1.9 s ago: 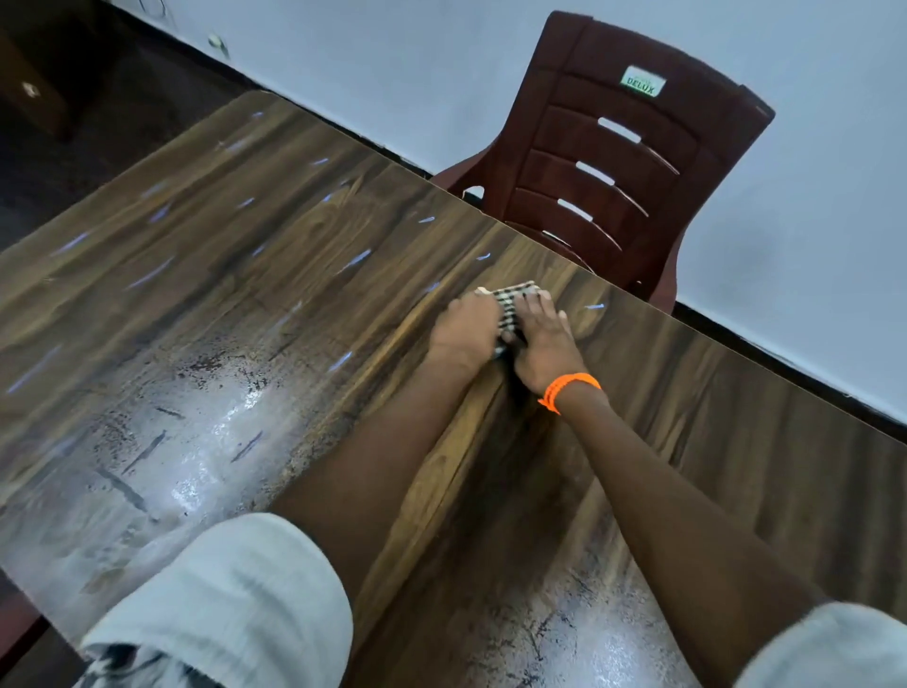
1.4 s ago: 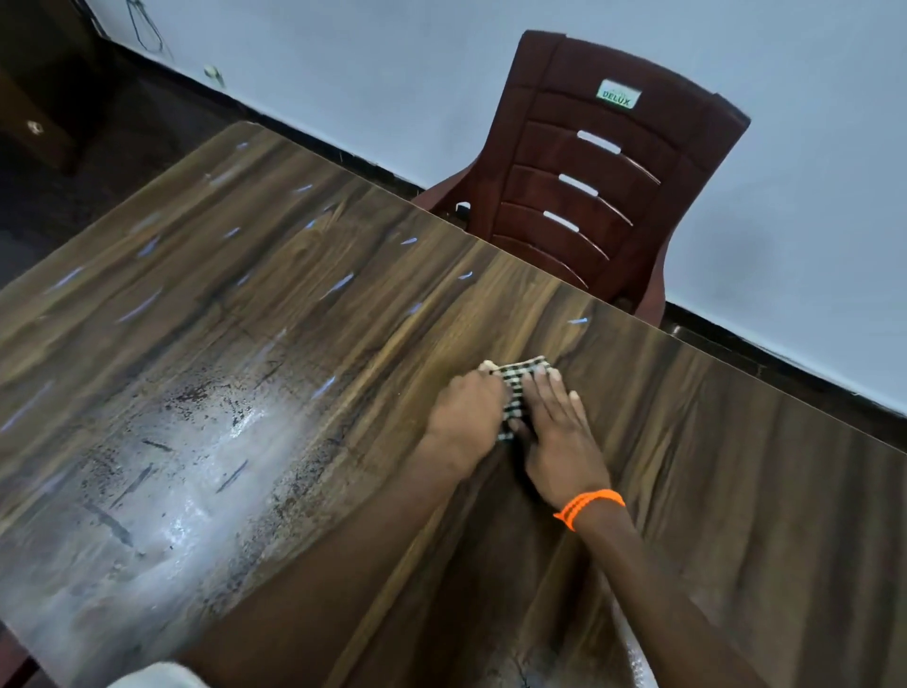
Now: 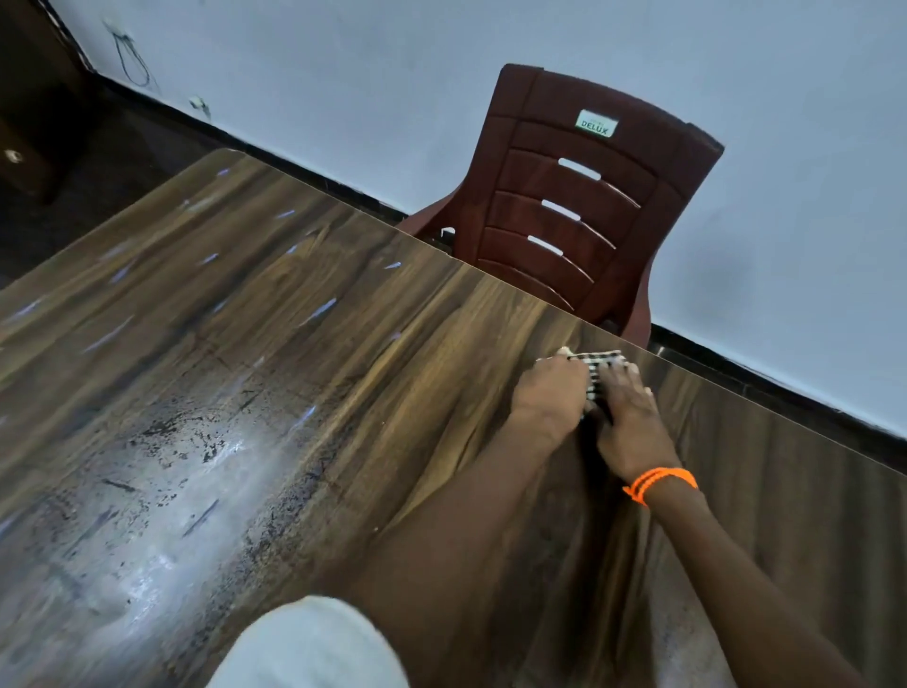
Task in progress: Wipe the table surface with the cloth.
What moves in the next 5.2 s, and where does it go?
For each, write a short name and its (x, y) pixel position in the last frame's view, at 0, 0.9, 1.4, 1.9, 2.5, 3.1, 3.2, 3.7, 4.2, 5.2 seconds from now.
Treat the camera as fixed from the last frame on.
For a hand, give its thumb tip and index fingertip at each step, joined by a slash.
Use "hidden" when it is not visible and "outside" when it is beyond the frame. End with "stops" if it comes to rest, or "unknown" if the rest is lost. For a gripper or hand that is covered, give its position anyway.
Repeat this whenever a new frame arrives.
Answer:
black and white checkered cloth: (594, 376) (339, 369) (189, 502) outside outside outside outside outside (4, 670) outside
left hand: (571, 377)/(568, 375) (314, 376)/(315, 383) (154, 528)/(169, 513) outside/(47, 679) outside outside outside outside outside outside
right hand: (593, 404)/(604, 365) (353, 387)/(352, 346) (214, 522)/(212, 466) outside/(88, 649) (22, 673)/(11, 602) outside/(21, 655) outside/(20, 654) outside/(34, 649) outside/(42, 645) outside

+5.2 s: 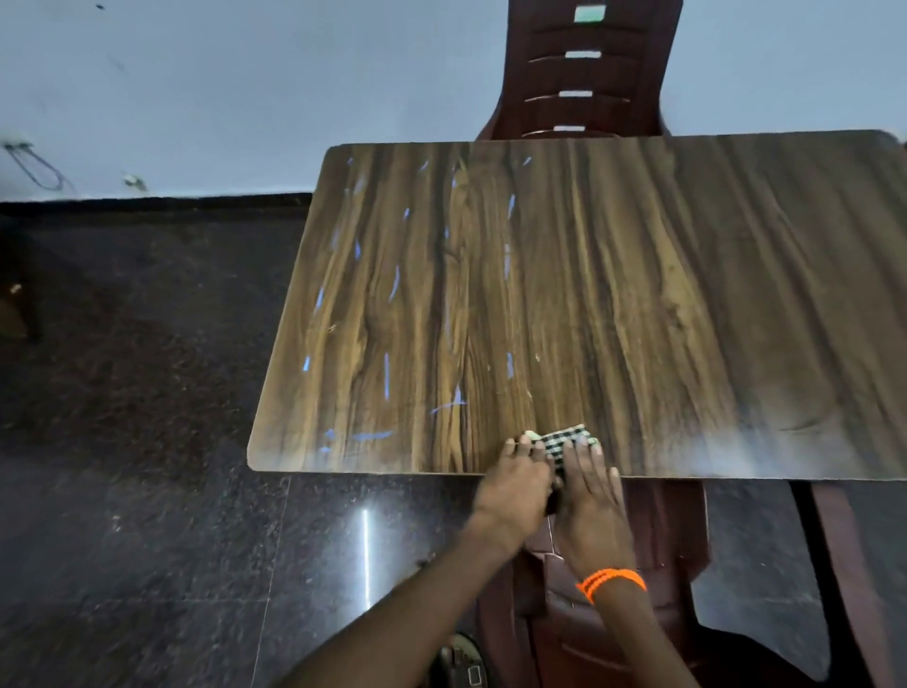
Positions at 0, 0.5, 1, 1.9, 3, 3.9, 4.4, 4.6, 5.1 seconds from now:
black and white checkered cloth: (556, 452) (529, 377) (511, 412) (518, 399) (536, 336) (531, 307) (477, 279) (506, 304) (494, 233)
left hand: (542, 472)/(544, 439) (510, 389)/(518, 368) (491, 422)/(505, 394) (496, 411)/(513, 383) (514, 338)/(526, 319) (509, 304)/(523, 287) (458, 284)/(473, 262) (485, 303)/(503, 281) (475, 235)/(488, 218)
right hand: (571, 495)/(573, 445) (538, 412)/(547, 367) (514, 452)/(528, 409) (522, 433)/(538, 390) (533, 372)/(552, 335) (526, 338)/(546, 307) (475, 311)/(491, 275) (500, 338)/(521, 304) (493, 257)/(510, 229)

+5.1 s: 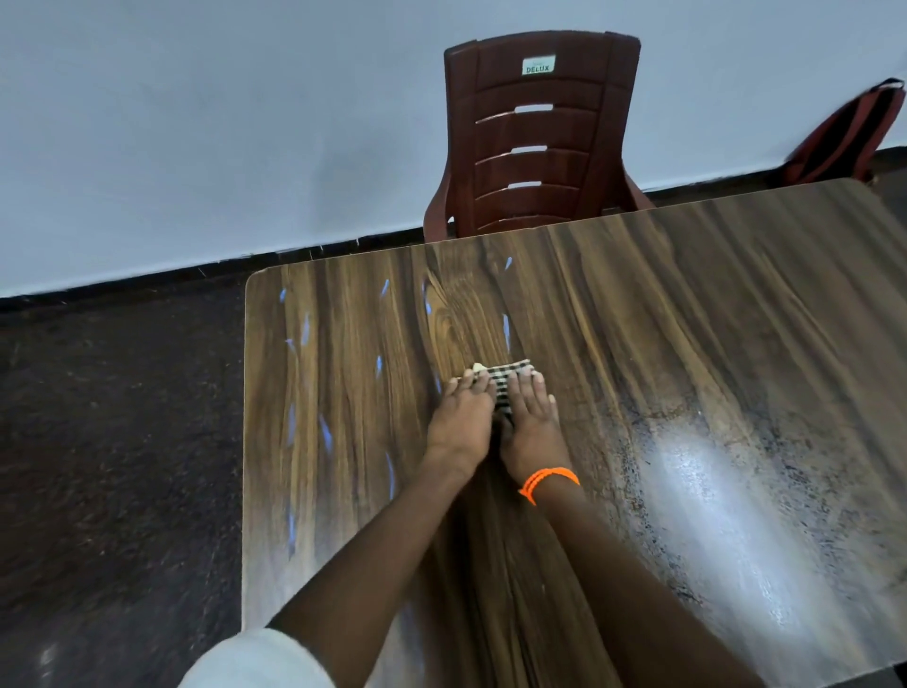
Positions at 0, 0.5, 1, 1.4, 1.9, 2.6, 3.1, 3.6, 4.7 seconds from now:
black and white checkered cloth: (502, 386) (542, 419) (485, 344) (543, 403) (508, 304) (547, 295) (479, 311) (539, 261) (462, 240)
left hand: (482, 399)/(490, 367) (522, 429)/(530, 393) (467, 357)/(474, 329) (520, 408)/(528, 379) (491, 312)/(496, 293) (529, 301)/(533, 277) (462, 318)/(466, 291) (521, 264)/(526, 250) (444, 247)/(448, 241)
right hand: (505, 415)/(518, 373) (540, 453)/(555, 410) (488, 376)/(499, 332) (544, 440)/(556, 397) (511, 327)/(524, 295) (547, 318)/(564, 287) (488, 342)/(495, 300) (539, 280)/(555, 253) (467, 262)/(477, 230)

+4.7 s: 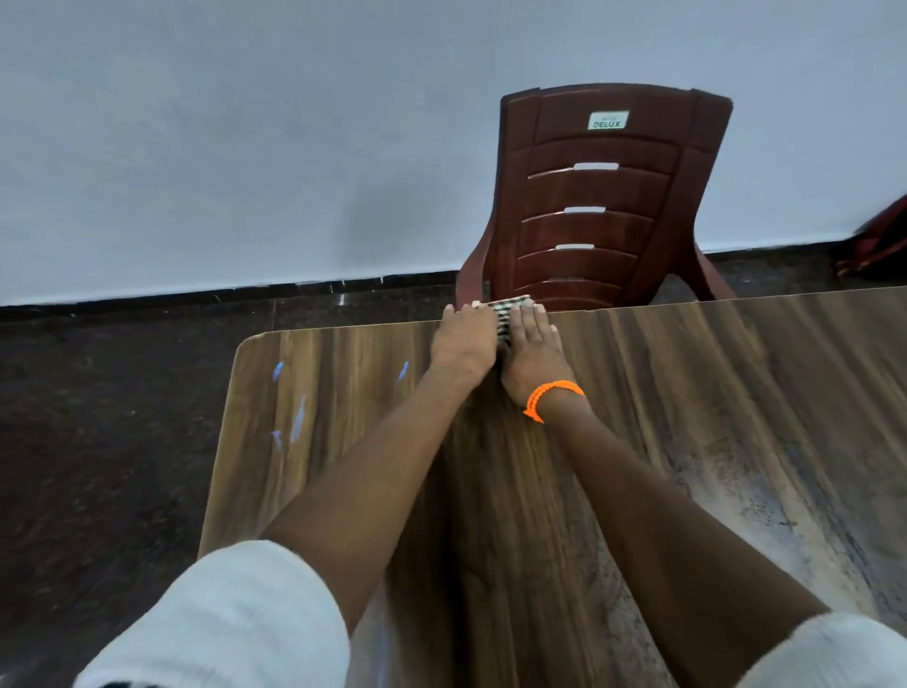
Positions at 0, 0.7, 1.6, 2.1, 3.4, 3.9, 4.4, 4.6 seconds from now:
black and white checkered cloth: (503, 319) (492, 428) (367, 438) (424, 446) (348, 662) (448, 649) outside outside
left hand: (480, 328)/(485, 319) (466, 431)/(475, 395) (353, 460)/(357, 418) (396, 465)/(405, 426) outside/(334, 631) outside/(427, 624) outside outside
right hand: (506, 346)/(521, 307) (501, 464)/(513, 411) (381, 470)/(385, 413) (436, 476)/(449, 424) outside/(379, 623) (466, 683)/(482, 610) outside outside

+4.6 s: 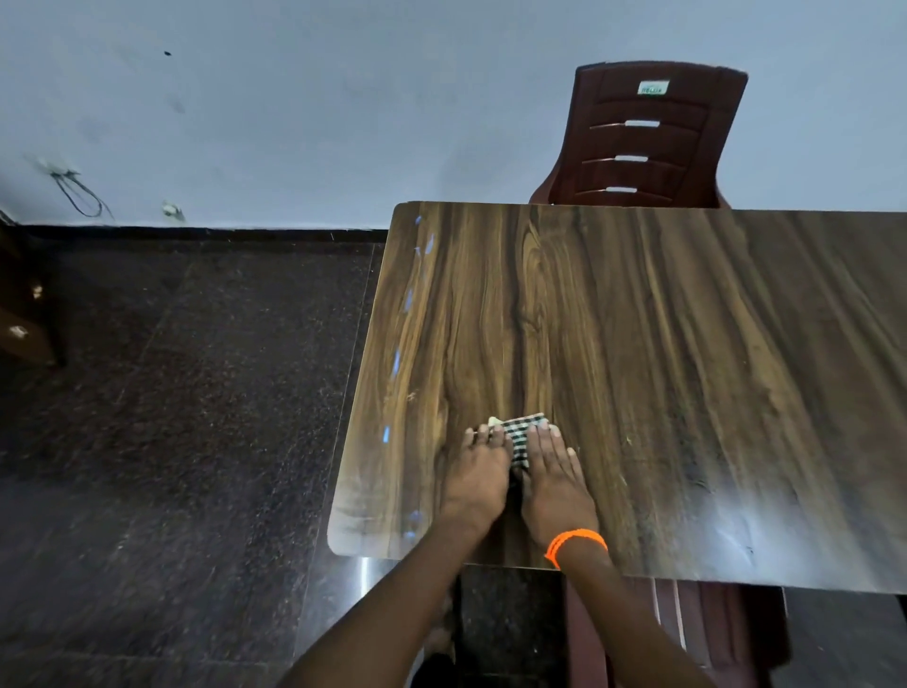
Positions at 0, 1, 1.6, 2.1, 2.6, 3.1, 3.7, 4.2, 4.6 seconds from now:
black and white checkered cloth: (519, 441) (515, 479) (448, 496) (530, 492) (417, 517) (385, 471) (416, 494) (362, 445) (416, 440)
left hand: (498, 454)/(502, 419) (497, 498)/(499, 461) (436, 516)/(437, 484) (508, 512)/(513, 481) (404, 540)/(405, 498) (366, 488)/(373, 458) (401, 523)/(403, 485) (346, 464)/(350, 436) (400, 457)/(402, 425)
right hand: (528, 471)/(540, 426) (523, 511)/(537, 471) (463, 531)/(471, 483) (541, 522)/(555, 480) (443, 563)/(447, 504) (403, 504)/(413, 453) (428, 532)/(442, 485) (369, 477)/(387, 436) (418, 470)/(439, 435)

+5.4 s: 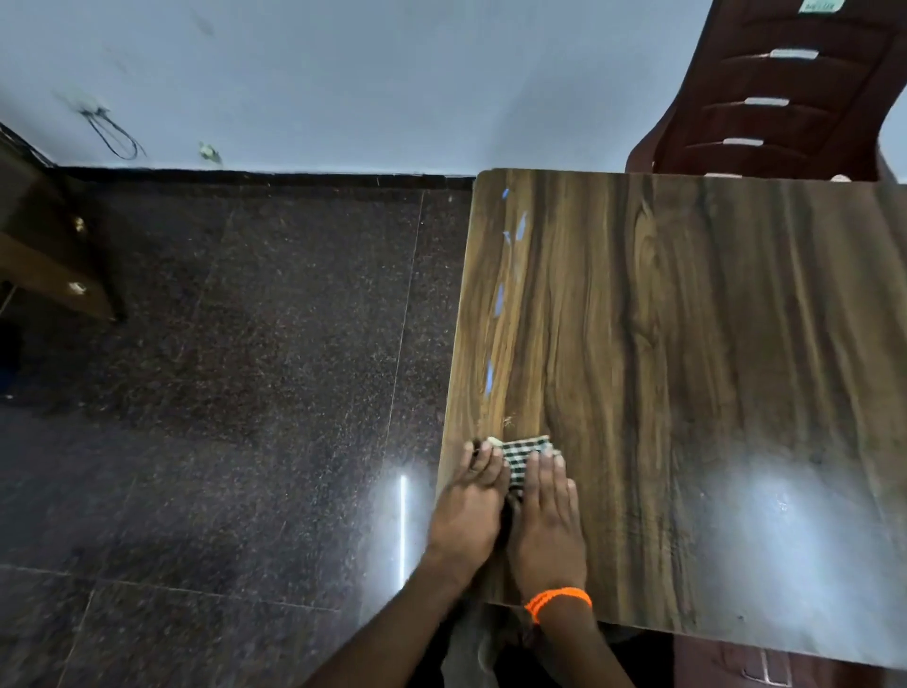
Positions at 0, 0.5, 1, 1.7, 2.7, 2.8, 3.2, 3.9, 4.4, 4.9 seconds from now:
black and white checkered cloth: (517, 464) (482, 368) (550, 371) (503, 373) (523, 323) (546, 310) (518, 238) (562, 230) (504, 242) (564, 189)
left hand: (502, 499)/(502, 468) (462, 389)/(471, 361) (527, 379)/(537, 359) (474, 406)/(492, 381) (497, 345)/(512, 326) (520, 318)/(538, 298) (497, 243)/(512, 225) (541, 230)/(557, 211) (479, 257)/(496, 238) (546, 190)/(557, 174)
right hand: (522, 501)/(542, 461) (480, 396)/(504, 365) (543, 400)/(573, 373) (500, 397)/(527, 368) (518, 343)/(545, 320) (540, 334)/(569, 307) (516, 254)/(541, 230) (558, 249)/(586, 227) (501, 262)/(525, 234) (564, 203)/(589, 181)

